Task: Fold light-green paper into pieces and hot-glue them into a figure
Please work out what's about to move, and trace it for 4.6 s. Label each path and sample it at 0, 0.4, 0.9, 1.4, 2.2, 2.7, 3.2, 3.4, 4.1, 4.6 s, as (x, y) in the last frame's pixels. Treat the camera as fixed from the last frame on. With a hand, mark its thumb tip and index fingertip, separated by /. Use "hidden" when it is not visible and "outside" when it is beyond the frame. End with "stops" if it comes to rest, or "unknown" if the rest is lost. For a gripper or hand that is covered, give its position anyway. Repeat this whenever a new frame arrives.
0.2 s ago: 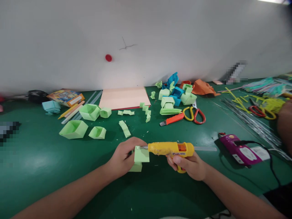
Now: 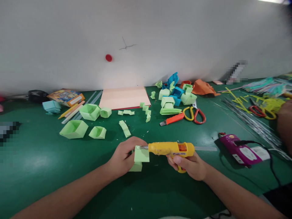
right hand: (173, 159)/(176, 168) (174, 158)/(178, 170) (173, 158)/(177, 168) (173, 158)/(177, 169) (174, 160)/(170, 163) (174, 161)/(167, 162) (175, 161)/(167, 161) (175, 160)/(168, 161) (175, 159)/(175, 165) (176, 159)/(176, 164)

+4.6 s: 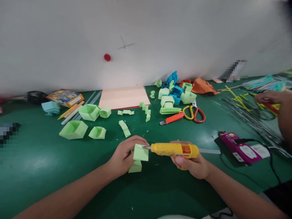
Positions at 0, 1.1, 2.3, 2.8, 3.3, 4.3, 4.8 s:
left hand: (144, 149)/(150, 150) (143, 148)/(150, 148) (142, 147)/(149, 147) (139, 146)/(144, 146) (140, 144)/(145, 143) stops

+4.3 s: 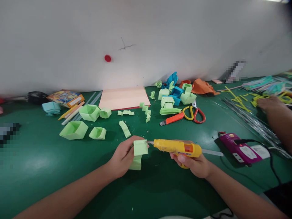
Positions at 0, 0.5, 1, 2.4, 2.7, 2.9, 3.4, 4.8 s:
right hand: (177, 157)/(173, 160) (177, 157)/(175, 161) (177, 158)/(175, 161) (178, 157)/(178, 162) stops

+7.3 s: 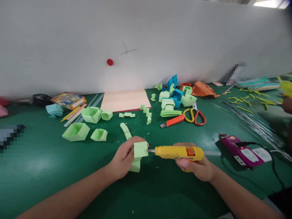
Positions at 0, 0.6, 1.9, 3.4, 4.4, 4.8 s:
yellow hot glue gun: (181, 153) (183, 155) (177, 159) stops
right hand: (180, 162)/(177, 163) (184, 167)/(172, 166) (177, 169)/(174, 171) (176, 168)/(177, 171) (175, 169)/(180, 172) (176, 170)/(180, 172)

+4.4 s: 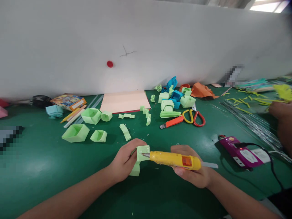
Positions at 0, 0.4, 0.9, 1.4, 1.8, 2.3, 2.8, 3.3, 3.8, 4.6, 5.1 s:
right hand: (175, 170)/(179, 173) (175, 171)/(179, 173) (176, 170)/(179, 173) (175, 171)/(181, 173) (176, 171)/(182, 172) (175, 170)/(182, 172) (175, 171)/(181, 173) (177, 170)/(183, 171) (179, 169)/(173, 168) (179, 165)/(174, 168) (176, 164)/(179, 170)

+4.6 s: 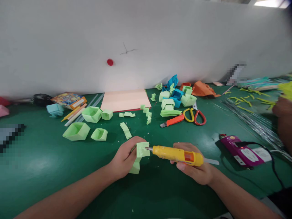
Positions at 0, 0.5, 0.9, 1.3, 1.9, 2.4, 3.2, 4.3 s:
right hand: (179, 163)/(174, 167) (176, 163)/(179, 168) (176, 164)/(180, 168) (181, 165)/(177, 169) (181, 162)/(177, 167) (178, 162)/(182, 167) (182, 163)/(173, 163) (179, 162)/(180, 167)

